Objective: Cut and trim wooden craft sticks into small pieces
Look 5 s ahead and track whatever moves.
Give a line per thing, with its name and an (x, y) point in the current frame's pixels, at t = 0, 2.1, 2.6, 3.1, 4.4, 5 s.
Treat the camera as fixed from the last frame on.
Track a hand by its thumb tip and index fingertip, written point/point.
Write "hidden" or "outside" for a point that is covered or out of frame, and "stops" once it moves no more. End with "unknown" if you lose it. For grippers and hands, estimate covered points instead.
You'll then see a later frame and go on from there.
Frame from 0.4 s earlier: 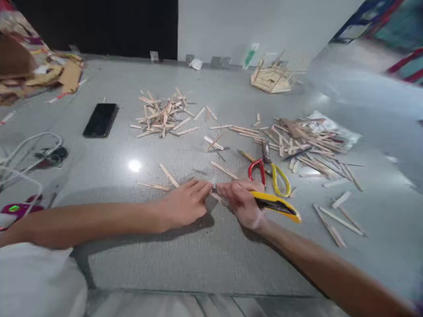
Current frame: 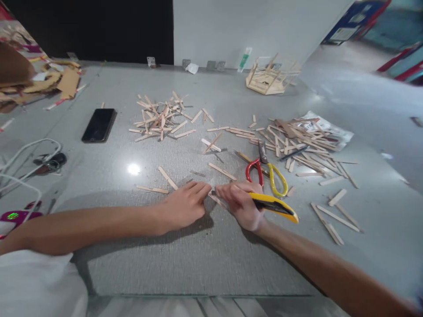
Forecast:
yellow utility knife: (264, 202) hidden hidden (278, 195) (263, 195) (260, 191)
wooden craft stick: (215, 199) (218, 200) (217, 200) (218, 199) (206, 194) (206, 196)
left hand: (201, 204)/(197, 206) (202, 206)/(197, 209) (199, 204)/(195, 209) (200, 200)/(197, 205) (204, 209)/(223, 188) (203, 210)/(222, 190)

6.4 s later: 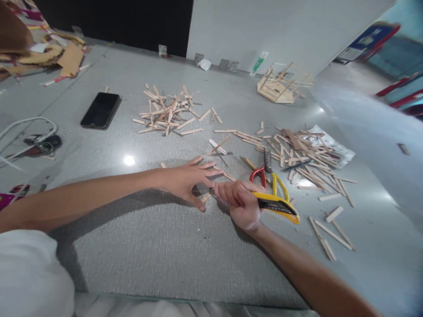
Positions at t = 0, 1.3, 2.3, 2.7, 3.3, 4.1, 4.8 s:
yellow utility knife: (266, 201) (268, 213) (269, 206) stops
left hand: (204, 214)/(222, 195) (210, 208)/(223, 190) stops

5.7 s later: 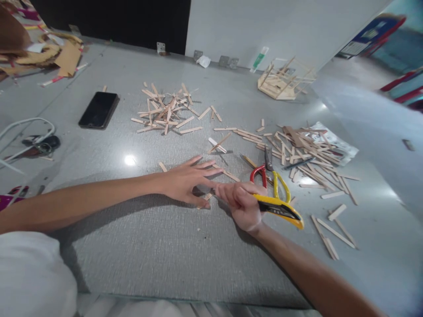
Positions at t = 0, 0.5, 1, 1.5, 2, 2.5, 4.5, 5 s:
yellow utility knife: (267, 203) (259, 203) (253, 202) (247, 201) (230, 211) (232, 210) (269, 213) (269, 219)
wooden craft stick: (208, 197) (207, 197) (208, 186) (217, 162) (258, 160) (271, 173) (209, 201) (209, 202)
left hand: (211, 209)/(224, 191) (212, 206)/(223, 194) (213, 196)/(208, 186) (216, 167)/(208, 169) (250, 176)/(252, 153) (258, 191)/(248, 179) (217, 197)/(202, 200) (215, 197)/(203, 198)

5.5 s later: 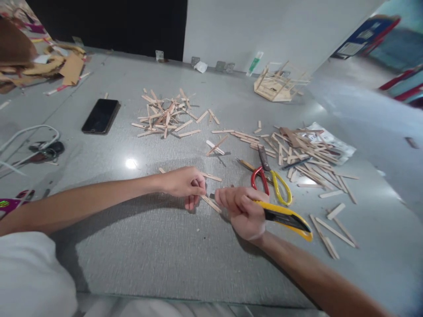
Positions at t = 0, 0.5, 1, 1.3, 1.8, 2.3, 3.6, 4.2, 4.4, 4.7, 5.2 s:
yellow utility knife: (272, 213) (264, 212) (266, 213) (266, 209) (262, 210) (264, 212) (267, 224) (248, 206) stops
wooden craft stick: (211, 203) (208, 202) (209, 202) (209, 202) (208, 201) (208, 201) (211, 201) (209, 199) (208, 196) (208, 195) (218, 187)
red and yellow scissors: (268, 174) (268, 174) (268, 174) (268, 174) (268, 174) (268, 174) (268, 174) (268, 174) (268, 174) (268, 171) (269, 165)
thin gold carving knife: (251, 168) (251, 168) (251, 168) (251, 168) (251, 168) (251, 168) (251, 168) (251, 168) (251, 168) (246, 157) (302, 141)
left hand: (217, 199)/(201, 199) (215, 198)/(202, 198) (217, 198)/(201, 199) (217, 197)/(201, 198) (215, 197)/(202, 199) (216, 196)/(202, 199) (216, 196)/(201, 199) (214, 194)/(199, 196) (213, 191)/(199, 193) (213, 191)/(198, 193) (215, 182)/(204, 188)
right hand: (237, 194)/(243, 215) (230, 194)/(236, 215) (232, 197)/(239, 216) (235, 192)/(240, 213) (230, 195)/(236, 213) (229, 196)/(238, 217) (228, 200)/(241, 212) (258, 179)/(248, 172) (249, 162)/(248, 164) (250, 161)/(246, 163) (289, 145)/(293, 146)

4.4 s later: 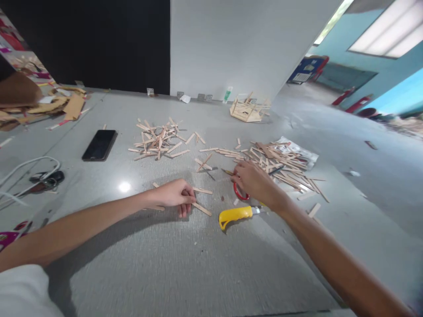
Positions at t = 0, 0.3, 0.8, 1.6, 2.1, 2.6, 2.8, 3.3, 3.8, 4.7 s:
wooden craft stick: (202, 209) (201, 208) (209, 199) (220, 197) (210, 196) (207, 198) (207, 198) (202, 201) (200, 205) (197, 212)
red and yellow scissors: (241, 189) (242, 183) (245, 175) (257, 182) (249, 183) (240, 188) (242, 189) (239, 186) stops
thin gold carving knife: (230, 173) (227, 170) (255, 155) (259, 163) (258, 161) (243, 168) (245, 170) (240, 185) (221, 194) (213, 209)
left hand: (205, 203)/(193, 207) (205, 203)/(192, 207) (205, 194)/(197, 201) (210, 192)/(204, 200) (204, 190)/(197, 198) (204, 192)/(196, 199) (203, 192)/(196, 199) (203, 199)/(192, 206) (203, 203)/(190, 206) (198, 206)/(190, 209)
right hand: (235, 175)/(234, 176) (234, 174)/(232, 176) (259, 158)/(262, 159) (268, 165)/(266, 162) (264, 160)/(268, 163) (242, 168)/(250, 171) (247, 166)/(252, 164) (233, 181)/(229, 185) (216, 201)/(211, 199) (208, 216)/(207, 223)

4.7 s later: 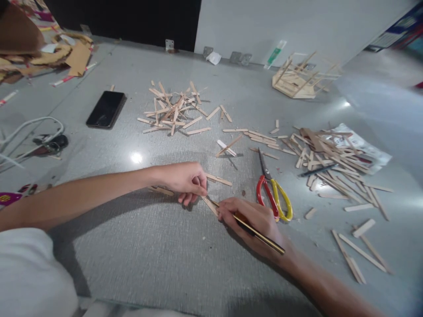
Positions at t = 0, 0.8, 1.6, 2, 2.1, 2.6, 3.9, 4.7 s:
wooden craft stick: (210, 204) (209, 203) (208, 200) (209, 201) (209, 201) (211, 192) (219, 180) (217, 181)
left hand: (212, 198)/(202, 199) (212, 197)/(202, 197) (214, 198)/(202, 197) (214, 198)/(203, 197) (214, 199)/(203, 197) (217, 191)/(206, 193) (210, 179)/(201, 190) (211, 181)/(201, 191)
right hand: (224, 213)/(221, 221) (218, 210)/(219, 217) (217, 211)/(222, 221) (218, 210)/(226, 222) (219, 210)/(226, 222) (224, 208)/(213, 205) (242, 194)/(228, 187) (240, 193)/(224, 186)

